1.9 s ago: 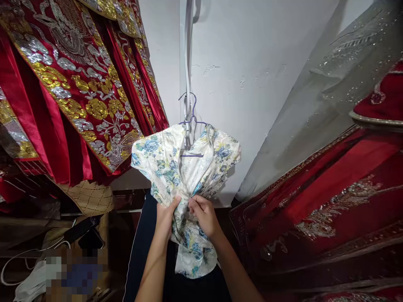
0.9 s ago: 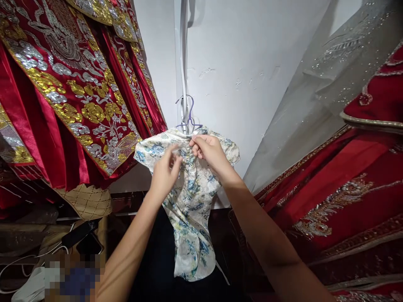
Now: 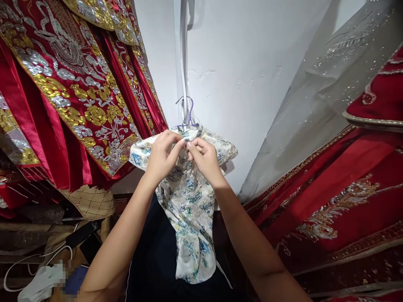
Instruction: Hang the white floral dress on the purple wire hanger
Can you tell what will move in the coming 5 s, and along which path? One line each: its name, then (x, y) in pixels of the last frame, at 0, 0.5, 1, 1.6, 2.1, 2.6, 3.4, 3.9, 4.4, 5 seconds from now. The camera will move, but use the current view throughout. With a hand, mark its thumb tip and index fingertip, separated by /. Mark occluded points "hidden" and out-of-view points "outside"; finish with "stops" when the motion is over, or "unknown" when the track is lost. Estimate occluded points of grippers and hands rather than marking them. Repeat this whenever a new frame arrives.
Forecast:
white floral dress: (188, 193) (190, 197) (201, 226) (201, 221) (195, 206) (192, 209) (185, 203) (198, 196) (194, 191) (204, 187)
purple wire hanger: (188, 126) (188, 126) (188, 126) (188, 126) (188, 126) (188, 126) (198, 135) (191, 130) (188, 127) (200, 112)
left hand: (188, 142)/(187, 146) (134, 166)/(138, 163) (198, 179)/(201, 182) (208, 211)/(210, 185) (175, 181)/(181, 180) (160, 186)/(155, 184) (152, 146)/(162, 139) (155, 141)/(163, 137) (161, 137)/(157, 140) (182, 126)/(179, 111)
right hand: (187, 142)/(188, 150) (193, 187)/(195, 197) (204, 186)/(194, 189) (212, 197)/(201, 183) (210, 147)/(205, 140) (220, 155)/(221, 157) (219, 164)/(215, 164) (244, 145)/(242, 142) unknown

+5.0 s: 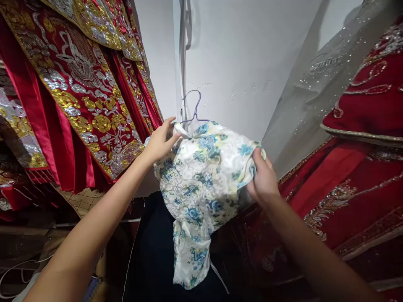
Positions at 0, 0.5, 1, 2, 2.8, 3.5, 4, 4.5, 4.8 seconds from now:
white floral dress: (200, 191) (150, 237) (177, 193) (182, 200) (178, 199) (180, 197) (186, 197) (190, 200) (193, 212)
purple wire hanger: (196, 122) (159, 168) (171, 132) (177, 141) stops
left hand: (180, 134)/(178, 120) (177, 139)/(188, 147) unknown
right hand: (253, 151)/(241, 147) (195, 186)/(196, 156) (199, 144)/(202, 138) (198, 170)/(201, 153) (193, 204)/(191, 216) (189, 142)/(187, 145) (183, 149)/(182, 157) (186, 195)/(185, 204) (199, 191)/(198, 206)

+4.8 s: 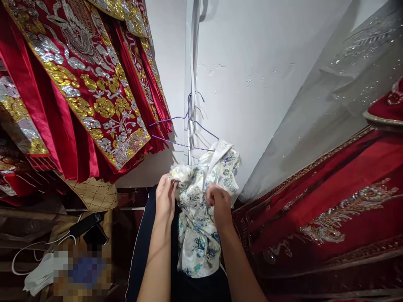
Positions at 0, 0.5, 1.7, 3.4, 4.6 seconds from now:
white floral dress: (201, 206) (196, 225) (196, 208) (194, 187) (190, 186)
purple wire hanger: (188, 128) (188, 128) (199, 131) (186, 121) (212, 117)
left hand: (171, 179)/(174, 179) (192, 182)/(199, 188) (167, 143)/(168, 135) (152, 130)/(149, 134) (161, 149)/(169, 148)
right hand: (208, 184)/(206, 199) (195, 208)/(192, 198) (215, 157)/(203, 154) (237, 138)/(221, 139) (220, 152)/(235, 123)

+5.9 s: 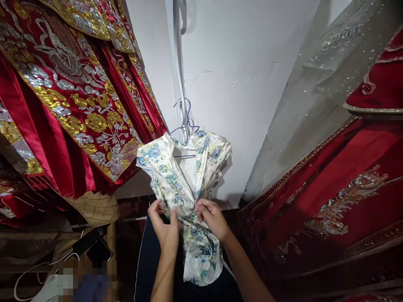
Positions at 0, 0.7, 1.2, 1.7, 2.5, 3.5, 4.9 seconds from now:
white floral dress: (188, 195) (194, 195) (200, 196) (186, 197) (194, 239) (195, 205) (196, 190)
left hand: (175, 207)/(162, 198) (208, 220)/(202, 229) (197, 146)/(198, 146) (125, 161)/(128, 161) (184, 191)/(188, 187) (153, 177)/(153, 181) (150, 142)/(153, 145)
right hand: (196, 205)/(197, 214) (210, 137)/(205, 141) (200, 150)/(195, 156) (196, 193)/(193, 199) (188, 196)/(177, 193) (225, 158)/(223, 159) (235, 153)/(221, 155)

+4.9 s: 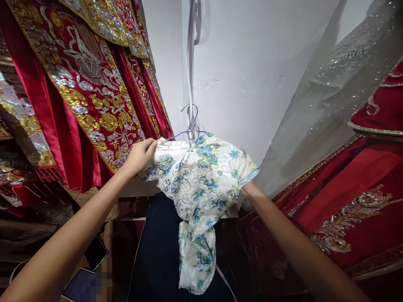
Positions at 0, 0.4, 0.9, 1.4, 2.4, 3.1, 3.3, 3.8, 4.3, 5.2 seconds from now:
white floral dress: (198, 195) (206, 189) (156, 240) (184, 193) (185, 200) (199, 199) (195, 197) (194, 198) (191, 201) (195, 235)
purple wire hanger: (191, 134) (210, 120) (156, 167) (179, 129) (188, 133) stops
left hand: (157, 144)/(159, 147) (175, 129)/(178, 128) (178, 138)/(187, 153) unknown
right hand: (239, 161)/(225, 161) (266, 142)/(255, 144) (197, 192)/(197, 162) (208, 142)/(207, 124) (197, 201)/(201, 213) (193, 176)/(188, 181) (196, 147)/(191, 151) (194, 151)/(190, 158) (195, 197)/(192, 206) (201, 211)/(202, 209)

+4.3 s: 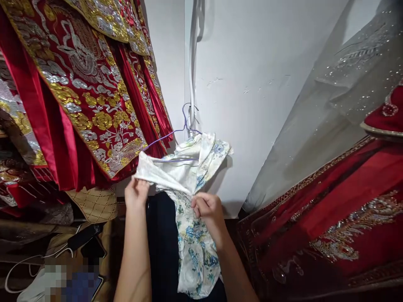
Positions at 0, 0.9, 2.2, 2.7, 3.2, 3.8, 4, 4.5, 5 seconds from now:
white floral dress: (192, 203) (196, 240) (194, 212) (199, 199) (195, 197) (173, 240) (157, 244) (193, 190) (191, 202)
purple wire hanger: (186, 138) (186, 138) (200, 140) (187, 133) (186, 133) (161, 167) (174, 173) (205, 125) (198, 141)
left hand: (136, 174)/(139, 172) (200, 207)/(200, 213) (159, 152)/(166, 146) (149, 143)/(149, 140) (151, 142)/(150, 148) (179, 153)/(180, 155) (198, 161)/(200, 154) (174, 181)/(179, 176) (185, 215)/(177, 203)
right hand: (196, 200)/(193, 209) (202, 215)/(203, 213) (225, 166)/(216, 158) (235, 144)/(232, 146) (235, 157)/(219, 152) (198, 191)/(196, 160) unknown

